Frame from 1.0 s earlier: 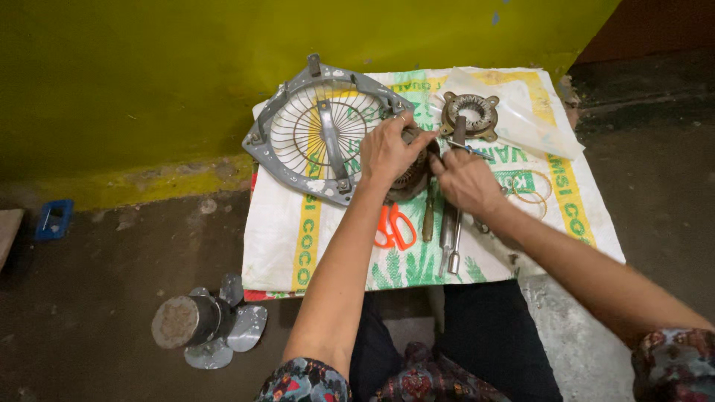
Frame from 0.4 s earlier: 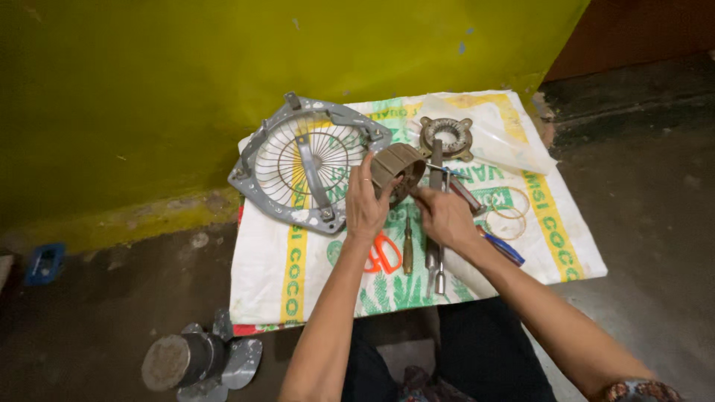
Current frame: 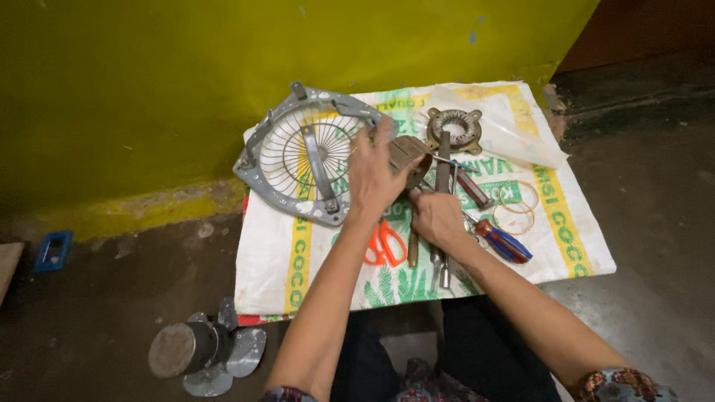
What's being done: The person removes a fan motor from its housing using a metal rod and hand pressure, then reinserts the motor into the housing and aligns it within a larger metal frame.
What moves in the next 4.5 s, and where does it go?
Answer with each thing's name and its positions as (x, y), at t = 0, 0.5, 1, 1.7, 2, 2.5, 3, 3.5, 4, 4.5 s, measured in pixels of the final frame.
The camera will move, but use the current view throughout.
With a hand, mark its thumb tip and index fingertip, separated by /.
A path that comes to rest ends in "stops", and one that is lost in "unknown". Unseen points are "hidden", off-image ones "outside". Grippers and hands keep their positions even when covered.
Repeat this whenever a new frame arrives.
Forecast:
round brown metal motor housing: (409, 163) (404, 173) (402, 173) (402, 176) (400, 176) (402, 170) (403, 172) (411, 152) (407, 162) (409, 172)
small metal rod tool: (409, 192) (400, 200) (393, 200) (395, 203) (410, 180) (415, 173) (418, 175) (425, 179) hidden hidden
left hand: (423, 162)/(392, 127) (425, 145)/(408, 136) (420, 144)/(406, 135) (422, 150)/(410, 140) (425, 149)/(412, 139) (424, 150)/(411, 140) (425, 152)/(412, 141) (421, 158)/(396, 122) (425, 177)/(395, 128) (430, 157)/(423, 143)
right hand: (418, 209)/(416, 204) (406, 208)/(404, 202) (402, 208)/(400, 203) (401, 210)/(401, 210) (413, 204)/(411, 198) (418, 207)/(416, 197) (421, 207)/(417, 196) (432, 188)/(427, 178) (424, 197)/(417, 189) (440, 200)/(430, 184)

